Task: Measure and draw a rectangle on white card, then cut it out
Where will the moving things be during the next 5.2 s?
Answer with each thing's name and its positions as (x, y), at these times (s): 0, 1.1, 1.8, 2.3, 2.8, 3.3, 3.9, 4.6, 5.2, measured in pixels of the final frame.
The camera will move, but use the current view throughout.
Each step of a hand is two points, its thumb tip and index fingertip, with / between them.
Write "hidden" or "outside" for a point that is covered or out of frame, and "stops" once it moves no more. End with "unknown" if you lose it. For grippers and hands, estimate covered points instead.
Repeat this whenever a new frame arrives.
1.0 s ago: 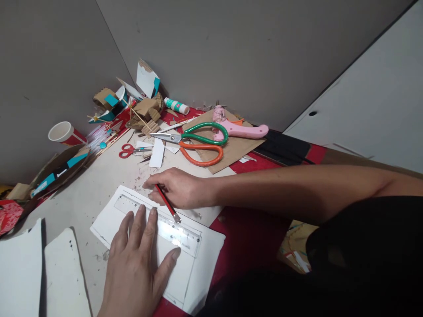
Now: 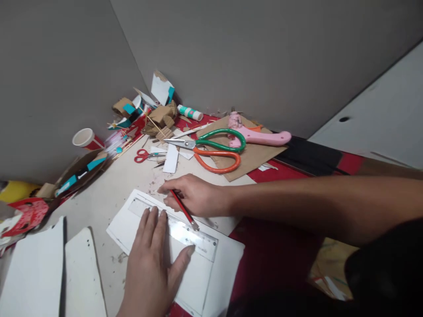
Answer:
clear plastic ruler: (172, 227) (172, 228) (172, 227) (171, 232) (172, 259) (160, 275) (148, 258) (112, 231) (111, 228)
left hand: (182, 245)/(164, 215) (183, 246)/(165, 213) (183, 245)/(165, 214) (180, 251)/(167, 216) (164, 268)/(172, 246) (136, 289)/(161, 258) (109, 288)/(128, 271) (100, 242)/(109, 231) (98, 239)/(107, 228)
right hand: (165, 200)/(157, 196) (165, 201)/(156, 200) (166, 201)/(156, 197) (165, 202)/(156, 200) (164, 204)/(157, 200) (164, 203)/(157, 200) (162, 206)/(157, 202) (163, 205)/(157, 202) (161, 209)/(156, 202)

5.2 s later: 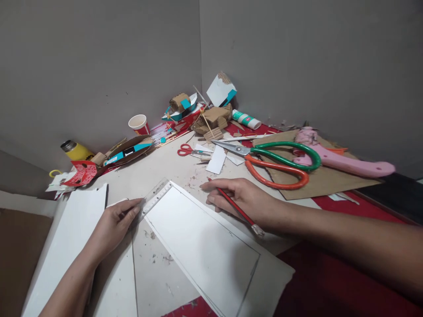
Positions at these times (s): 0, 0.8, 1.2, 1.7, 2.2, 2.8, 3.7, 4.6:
red pencil: (235, 207) (230, 226) (225, 229) (226, 231) (226, 232) (224, 229) (225, 232) (226, 233)
right hand: (208, 200)/(199, 193) (209, 216)/(193, 199) (210, 227)/(189, 207) stops

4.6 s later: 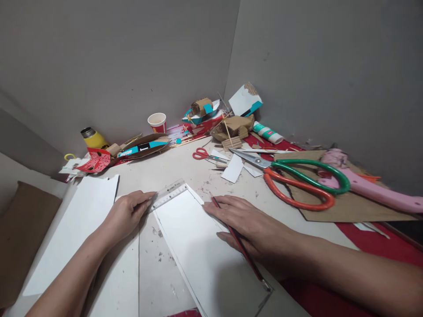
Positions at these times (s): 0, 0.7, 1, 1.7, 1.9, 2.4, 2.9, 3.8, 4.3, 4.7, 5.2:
clear plastic ruler: (161, 197) (161, 198) (161, 198) (144, 187) (146, 185) (154, 182) (156, 183) (201, 238) (196, 188) (199, 181) (210, 170)
red pencil: (239, 242) (239, 242) (238, 242) (238, 241) (238, 241) (238, 240) (239, 235) (285, 216) (310, 180) (315, 178) (331, 177)
white card with drawn rectangle: (213, 259) (213, 259) (213, 259) (213, 259) (213, 259) (213, 259) (213, 259) (213, 259) (215, 260) (203, 253) (123, 252)
left hand: (149, 201)/(157, 197) (150, 202)/(158, 196) (149, 203)/(158, 197) (138, 191)/(139, 186) (139, 192)/(140, 184) (140, 200)/(147, 190) (143, 195)/(145, 187) (184, 239)/(172, 266) (163, 211)/(158, 200) (154, 202)/(150, 211) (125, 184)/(119, 180)
right hand: (221, 232)/(203, 209) (220, 232)/(201, 210) (220, 231)/(202, 210) (219, 232)/(203, 209) (220, 232)/(203, 210) (220, 233)/(203, 210) (222, 229)/(204, 206) (225, 215)/(226, 217) (250, 167)/(253, 172) (254, 164)/(255, 168) (262, 158)/(265, 159)

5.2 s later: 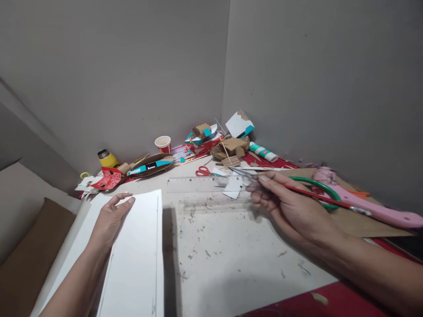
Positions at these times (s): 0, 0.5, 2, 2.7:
clear plastic ruler: (211, 187) (212, 182) (226, 165) (215, 212)
red pencil: (311, 194) (312, 192) (337, 183) (298, 189)
white card with drawn rectangle: (134, 264) (156, 260) (169, 249) (171, 256)
left hand: (138, 199)/(132, 195) (136, 202)/(131, 191) (203, 218)/(206, 209) (181, 219)/(179, 199)
right hand: (254, 177)/(258, 178) (254, 176)/(259, 176) (272, 163)/(279, 167) (245, 182)/(250, 186)

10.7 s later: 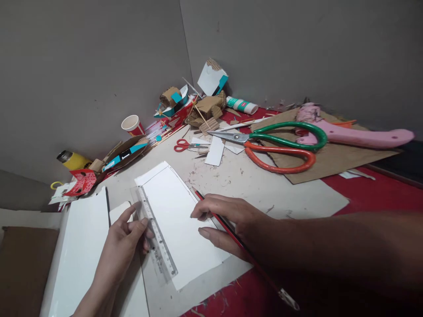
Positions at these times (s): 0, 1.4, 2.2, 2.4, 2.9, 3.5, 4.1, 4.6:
red pencil: (239, 244) (242, 245) (250, 240) (248, 238) (251, 238) (262, 271) (221, 247) (226, 245)
right hand: (204, 229)/(196, 222) (204, 226)/(195, 222) (204, 219)/(192, 217) (204, 219)/(191, 214) (204, 220)/(190, 214) (205, 263)/(181, 263) (185, 258)/(180, 257) (191, 261)/(179, 253)

